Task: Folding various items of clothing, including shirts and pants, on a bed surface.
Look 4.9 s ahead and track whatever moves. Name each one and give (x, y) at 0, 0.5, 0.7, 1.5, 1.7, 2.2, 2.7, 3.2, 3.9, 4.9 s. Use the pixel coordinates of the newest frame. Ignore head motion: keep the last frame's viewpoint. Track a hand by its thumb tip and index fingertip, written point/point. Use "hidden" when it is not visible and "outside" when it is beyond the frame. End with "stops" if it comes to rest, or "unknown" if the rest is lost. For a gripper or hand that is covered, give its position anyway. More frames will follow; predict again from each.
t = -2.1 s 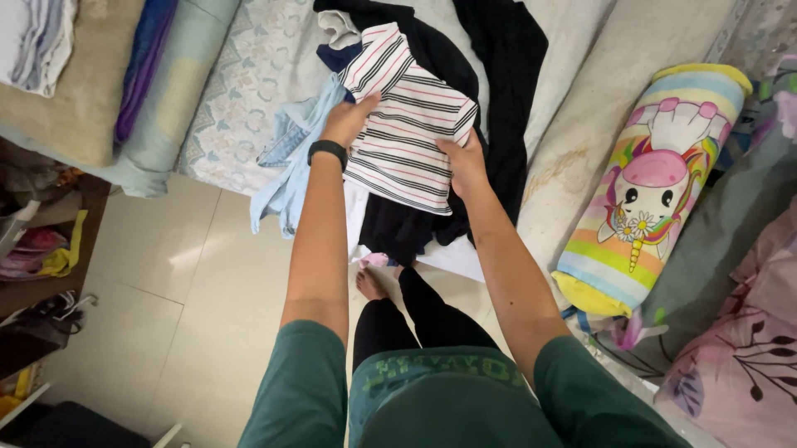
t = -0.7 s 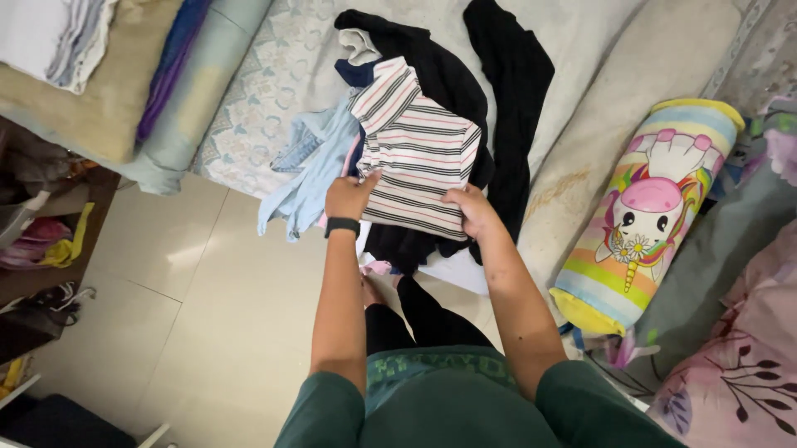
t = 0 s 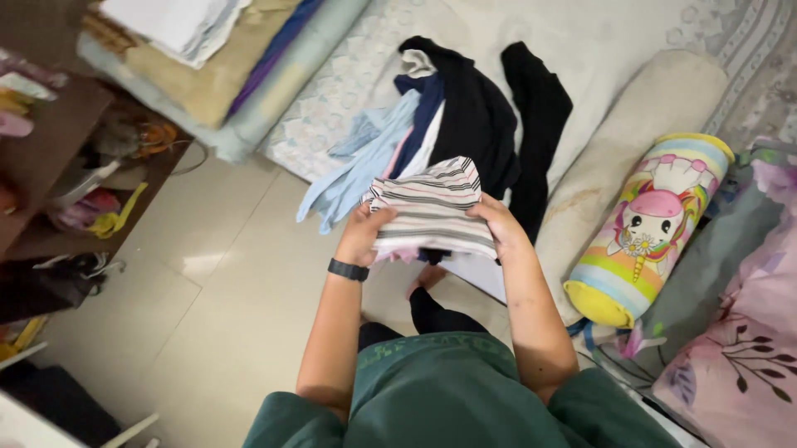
white striped shirt: (430, 209) (351, 233) (320, 238) (209, 198) (162, 135) (136, 30) outside outside outside outside
left hand: (393, 213)/(398, 200) (310, 252)/(310, 226) (276, 265)/(274, 232) (155, 231)/(149, 191) (111, 167)/(105, 129) (88, 57)/(87, 23) outside outside (161, 5)/(163, 6) outside
right hand: (469, 214)/(458, 192) (393, 227)/(379, 199) (362, 229)/(346, 201) (254, 183)/(240, 157) (211, 127)/(198, 98) (179, 29)/(169, 2) outside outside (200, 23)/(226, 22) outside

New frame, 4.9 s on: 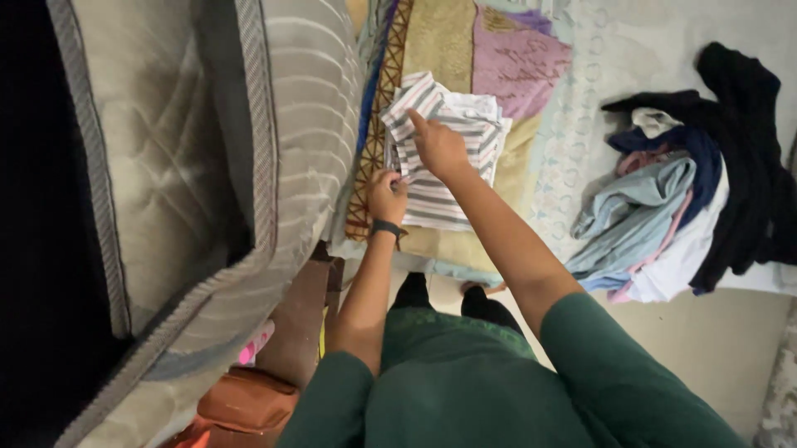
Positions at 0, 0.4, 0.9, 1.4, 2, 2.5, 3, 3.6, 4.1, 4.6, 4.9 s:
white striped shirt: (448, 168) (451, 169) (453, 162) (455, 153) (453, 154) (454, 152) (454, 154) (451, 142) stops
left hand: (403, 182)/(397, 177) (407, 181)/(401, 180) (412, 181)/(403, 174) (409, 179)/(402, 174) (418, 185)/(399, 175) (417, 189)/(423, 172) (414, 194)/(418, 168) (420, 197)/(416, 172) (407, 156)/(408, 160) (398, 153)/(391, 150) (400, 157)/(389, 148)
right hand: (419, 143)/(411, 112) (415, 116)/(420, 101) (417, 98)/(429, 86) (418, 96)/(429, 84) (419, 95)/(431, 85) (419, 94)/(431, 86) (418, 97)/(429, 91) (409, 156)/(424, 144) (428, 151)/(432, 143) (423, 153)/(415, 134) (420, 158)/(420, 123)

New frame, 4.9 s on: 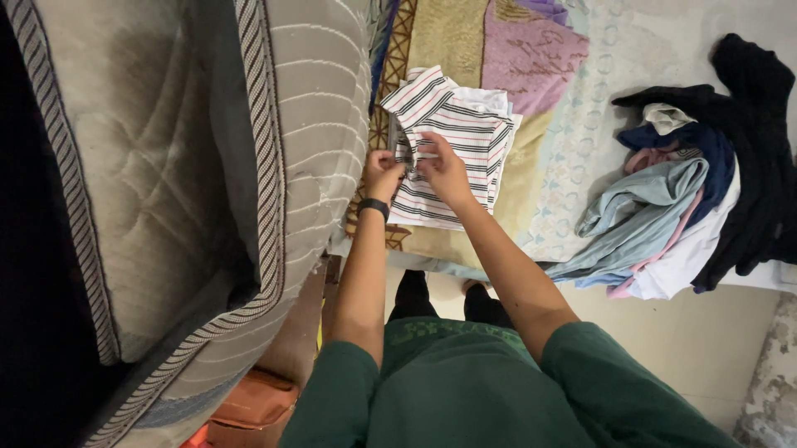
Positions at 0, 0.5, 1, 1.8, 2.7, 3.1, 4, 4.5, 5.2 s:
white striped shirt: (453, 147) (453, 149) (454, 152) (449, 155) (448, 164) (470, 154) stops
left hand: (403, 164)/(391, 153) (397, 170)/(396, 165) (407, 178)/(404, 174) (403, 175)/(398, 183) (403, 184)/(389, 181) (449, 168)/(444, 136) (455, 164)/(455, 126) (476, 201)/(475, 162) (609, 341)/(640, 313)
right hand: (423, 169)/(424, 134) (425, 164)/(423, 155) (422, 180)/(422, 161) (413, 155)/(414, 141) (414, 100)/(422, 87) (457, 161)/(477, 133) (463, 164)/(487, 133) (482, 204)/(516, 180) (616, 347)/(671, 355)

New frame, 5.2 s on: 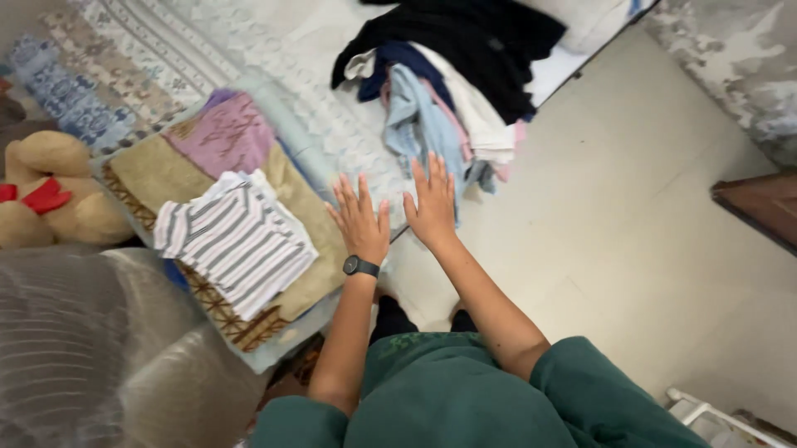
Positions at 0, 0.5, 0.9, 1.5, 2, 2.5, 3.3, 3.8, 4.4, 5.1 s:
black printed T-shirt: (473, 52) (473, 52) (473, 52) (473, 52) (473, 52) (473, 52) outside outside outside outside
left hand: (386, 203)/(360, 175) (531, 138)/(512, 104) (606, 94)/(594, 54) outside outside outside outside outside outside outside
right hand: (406, 196)/(415, 160) (537, 143)/(551, 106) (610, 102)/(629, 63) outside outside outside outside outside outside outside

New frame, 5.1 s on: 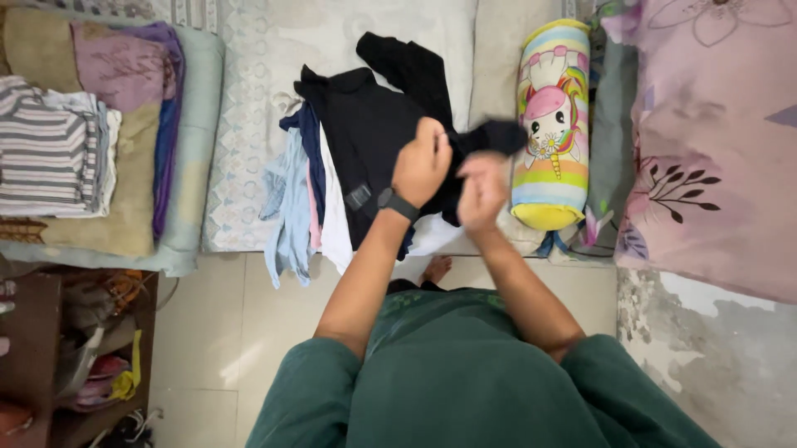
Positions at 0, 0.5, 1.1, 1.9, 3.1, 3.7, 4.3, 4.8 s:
black printed T-shirt: (392, 143) (443, 150) (469, 145) (444, 181) (477, 206) (425, 193) (428, 174) (463, 133)
left hand: (444, 139)/(439, 133) (522, 244)/(523, 233) (448, 135)/(429, 136) (524, 275)/(495, 276) (445, 242)/(450, 205) (309, 161)/(308, 163) (277, 190)/(273, 191) (433, 225)/(421, 206)
right hand: (471, 169)/(471, 166) (447, 197)/(467, 181) (470, 253)/(487, 233) (512, 331)/(520, 304) (490, 302)/(485, 275) (462, 209)/(453, 187) (534, 140)/(506, 138) (480, 147)/(429, 139)

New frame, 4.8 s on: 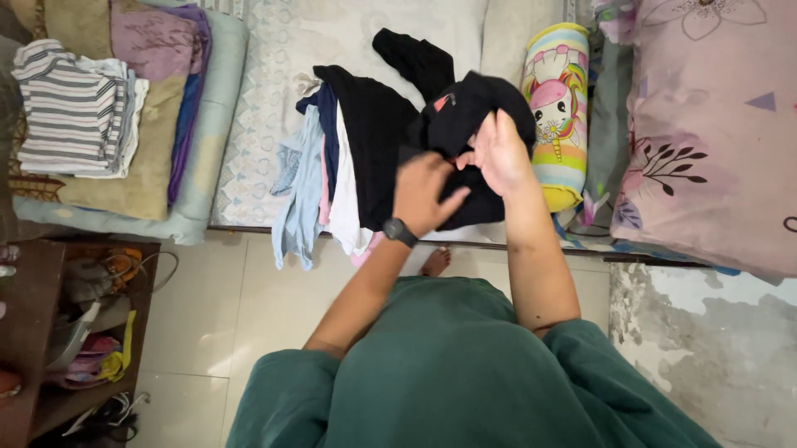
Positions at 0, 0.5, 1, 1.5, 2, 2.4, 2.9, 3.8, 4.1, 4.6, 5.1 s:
black printed T-shirt: (467, 137) (445, 146) (435, 173) (361, 227) (348, 228) (347, 237) (369, 241) (305, 235) (332, 225) (338, 235) (331, 234)
left hand: (451, 183)/(441, 164) (389, 224)/(391, 214) (382, 164)/(381, 157) (336, 176)/(333, 170) (269, 199)/(262, 198) (356, 207)/(362, 204) (362, 222)/(364, 211) (165, 294)/(171, 283) (266, 264)/(259, 253) (224, 263)/(241, 231) (182, 287)/(193, 259)
right hand: (502, 102)/(454, 100) (536, 124)/(535, 129) (473, 160)/(488, 153) (405, 185)/(403, 176) (398, 181)/(380, 175) (363, 189)/(342, 178) (368, 187)/(344, 174) (378, 147)/(352, 140) (366, 156)/(338, 161) (371, 158)/(346, 160) (375, 163)/(349, 164)

